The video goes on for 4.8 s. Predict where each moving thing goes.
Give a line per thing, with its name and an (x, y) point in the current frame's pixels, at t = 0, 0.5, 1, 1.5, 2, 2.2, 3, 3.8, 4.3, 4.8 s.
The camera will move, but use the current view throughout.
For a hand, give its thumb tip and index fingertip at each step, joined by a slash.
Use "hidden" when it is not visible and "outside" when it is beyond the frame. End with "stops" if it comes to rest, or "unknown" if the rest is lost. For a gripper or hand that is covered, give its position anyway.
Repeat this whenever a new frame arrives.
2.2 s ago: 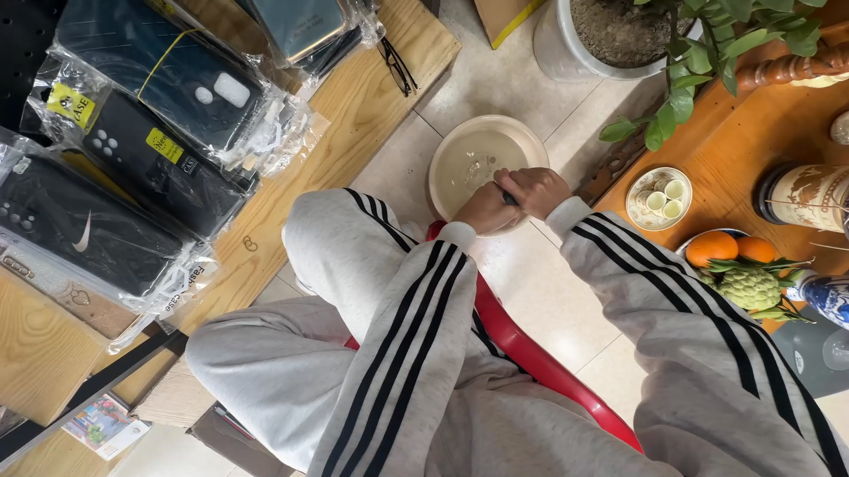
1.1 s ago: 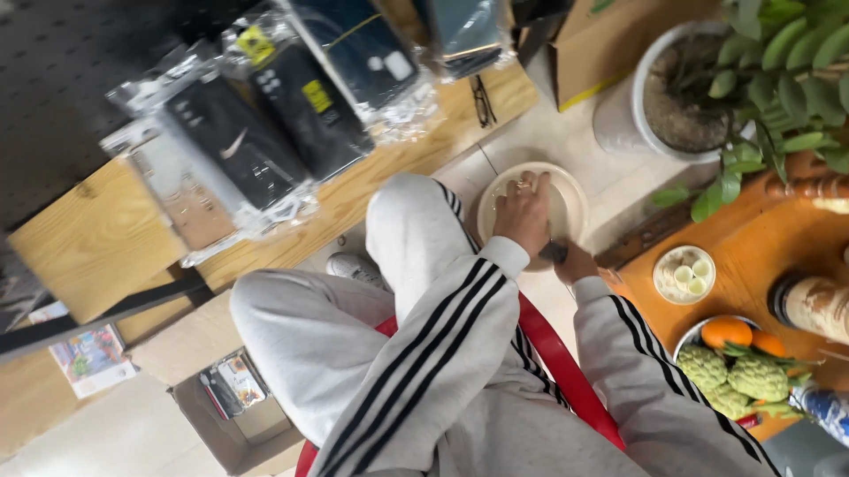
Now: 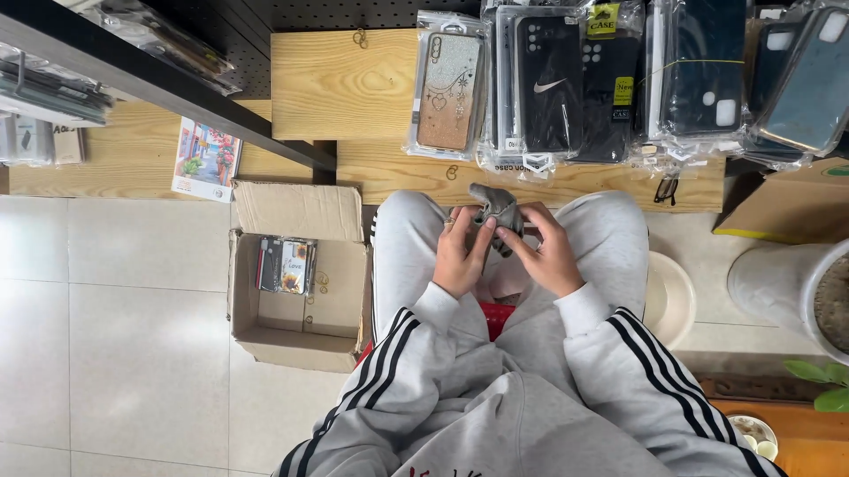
gray cleaning cloth: (497, 212) (493, 208) (505, 225) (508, 222) (545, 226) (533, 220) (507, 221) (513, 219) (512, 228) (508, 215)
left hand: (491, 221)/(486, 221) (459, 220)/(463, 212) (514, 249)/(500, 243) (465, 216)/(471, 246) (487, 265)/(484, 247) (479, 250)/(473, 217) (463, 262)/(468, 214) (442, 219)/(444, 216) (459, 214)/(450, 220) (476, 219)/(508, 223)
right hand: (500, 228)/(507, 217) (519, 212)/(522, 211) (525, 221)/(520, 214) (538, 207)/(536, 207) (587, 199)/(583, 201) (587, 203)/(588, 187) (581, 211)/(588, 207) (585, 209)/(576, 208) (584, 199)/(590, 204) (499, 239)/(522, 200)

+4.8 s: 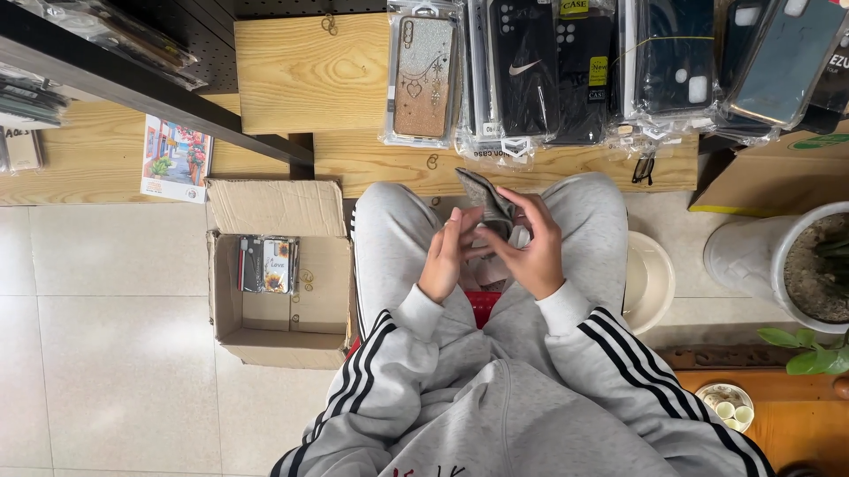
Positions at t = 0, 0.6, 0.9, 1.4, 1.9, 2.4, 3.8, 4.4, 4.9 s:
gray cleaning cloth: (488, 203) (506, 244) (476, 243) (497, 229) (490, 235) (476, 236) (498, 225) (500, 224) (506, 215)
rose-gold glitter phone case in plastic sleeve: (422, 77) (422, 77) (422, 77) (422, 77) (422, 77) (422, 77) (379, 137) (462, 234) (474, 241)
left hand: (456, 208)/(489, 211) (480, 230)/(484, 226) (462, 217)/(470, 219) (501, 235)/(491, 231) (464, 231)/(455, 249) (463, 227)/(449, 204) (385, 182)/(370, 163) (455, 261)/(448, 230) (461, 256)/(468, 233)
right hand: (480, 227)/(502, 187) (532, 216)/(516, 195) (497, 228)/(475, 230) (508, 210)/(503, 200) (510, 231)/(527, 240) (505, 235)/(495, 196) (487, 223)/(490, 217) (481, 226)/(485, 216) (490, 214)/(497, 207)

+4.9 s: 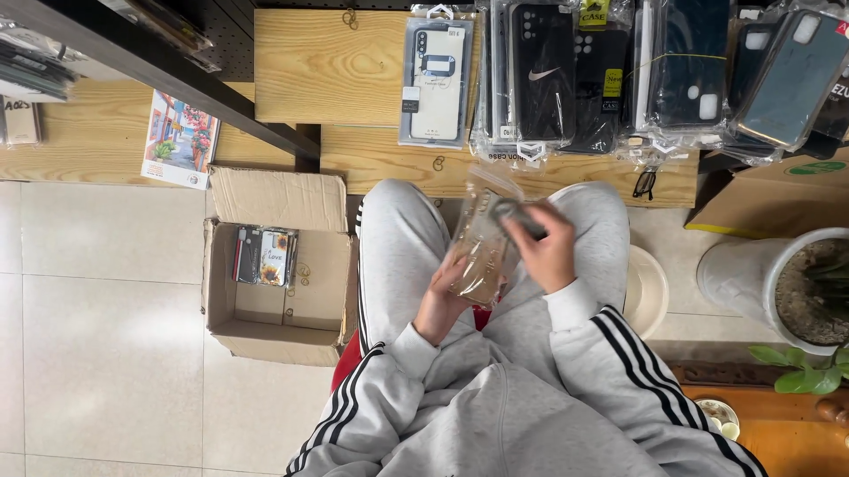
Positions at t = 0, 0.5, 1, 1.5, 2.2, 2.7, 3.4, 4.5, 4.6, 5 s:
gray cleaning cloth: (516, 219) (520, 220) (526, 214) (524, 216) (480, 277) (502, 252) (506, 233) (513, 248) (503, 266) (536, 260)
rose-gold glitter phone case in plastic sleeve: (482, 242) (494, 246) (495, 250) (495, 248) (445, 226) (461, 233) (491, 248) (489, 268) (488, 266) (496, 280)
left hand: (469, 256)/(476, 234) (474, 249)/(476, 234) (460, 251)/(482, 244) (460, 251)/(473, 241) (432, 252)/(433, 249) (439, 243)/(456, 232) (487, 248)/(484, 237) (447, 271)/(484, 247) (440, 273)/(471, 245) (474, 294)/(483, 259)
right hand: (500, 217)/(507, 210) (501, 218)/(510, 212) (503, 208)/(512, 207) (511, 214)/(514, 206) (464, 292)/(458, 278) (474, 249)/(478, 239) (488, 231)/(489, 224) (493, 245)/(504, 239) (480, 265)/(490, 256) (517, 255)/(527, 249)

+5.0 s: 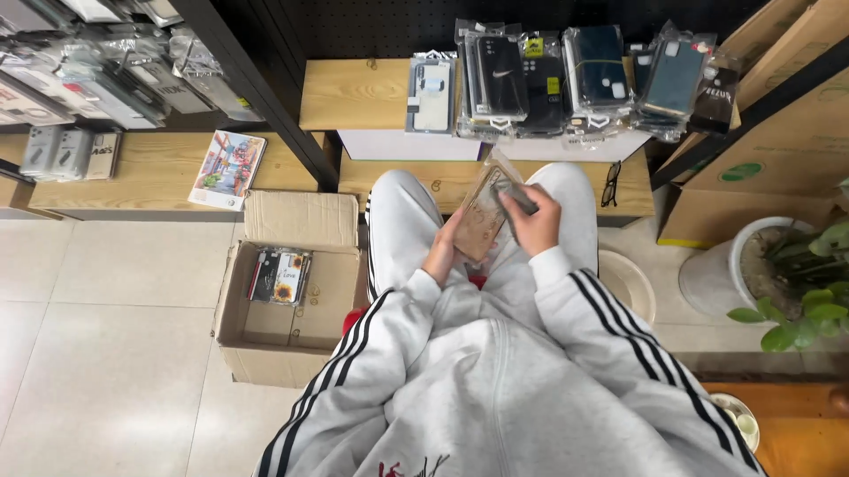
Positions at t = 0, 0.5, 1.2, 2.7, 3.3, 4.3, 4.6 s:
gray cleaning cloth: (515, 197) (505, 207) (533, 194) (530, 196) (517, 201) (493, 214) (496, 215)
rose-gold glitter phone case in plastic sleeve: (484, 211) (469, 205) (480, 210) (484, 207) (487, 220) (475, 202) (467, 191)
left hand: (466, 206)/(474, 201) (446, 211)/(450, 199) (458, 212)/(463, 201) (464, 212)/(468, 193) (484, 244)/(489, 206) (459, 202)/(475, 203) (469, 212)/(449, 195)
right hand: (500, 194)/(507, 190) (485, 199)/(493, 195) (525, 179)/(529, 178) (515, 182)/(522, 178) (498, 190)/(504, 189) (473, 208)/(479, 200) (480, 209)/(484, 204)

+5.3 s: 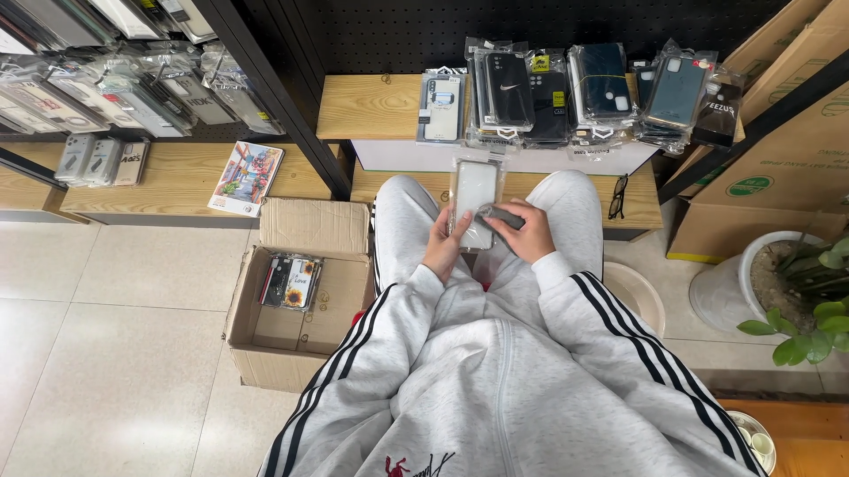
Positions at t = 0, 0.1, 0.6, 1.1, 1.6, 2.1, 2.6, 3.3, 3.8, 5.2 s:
gray cleaning cloth: (501, 216) (512, 206) (518, 204) (510, 209) (480, 234) (533, 199) (501, 213) (532, 198) (521, 203) (494, 225)
rose-gold glitter phone case in plastic sleeve: (474, 201) (483, 209) (486, 209) (498, 222) (482, 208) (501, 228) (474, 207) (492, 218) (499, 232) (460, 205)
left hand: (470, 209)/(467, 203) (478, 215)/(474, 209) (478, 215)/(475, 204) (493, 214)/(492, 211) (446, 205)/(466, 209) (485, 216)/(493, 218) (459, 207)/(465, 206) (477, 212)/(485, 210) (494, 221)/(496, 219) (435, 200)/(462, 209)
right hand: (485, 217)/(487, 208) (495, 204)/(501, 196) (503, 201)/(510, 196) (493, 208)/(495, 197) (472, 237)/(467, 226) (522, 194)/(527, 186) (483, 212)/(489, 204) (518, 191)/(526, 187) (507, 198)/(513, 191) (475, 223)/(477, 217)

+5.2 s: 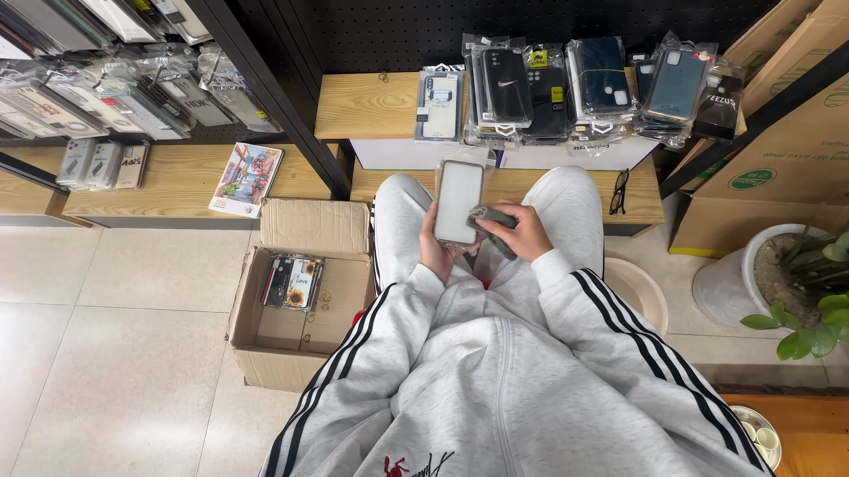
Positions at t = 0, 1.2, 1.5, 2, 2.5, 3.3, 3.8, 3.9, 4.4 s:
gray cleaning cloth: (494, 223) (519, 199) (523, 196) (489, 219) (487, 226) (527, 196) stops
rose-gold glitter phone case in plastic sleeve: (459, 203) (494, 227) (494, 229) (487, 206) (474, 198) (490, 218) (490, 219) (489, 220) (490, 226)
left hand: (434, 199)/(461, 207) (494, 222)/(495, 220) (489, 221)/(492, 220) (460, 207)/(484, 214) (460, 215)/(466, 195) (489, 220)/(489, 208) (494, 220)/(488, 203) (491, 219)/(484, 202) (464, 206)/(491, 212)
right hand: (475, 221)/(476, 215) (501, 192)/(507, 192) (507, 191)/(512, 187) (472, 222)/(478, 215) (465, 220)/(470, 214) (514, 192)/(519, 188) (516, 192)/(522, 188) (511, 194)/(518, 189) (510, 195)/(513, 187)

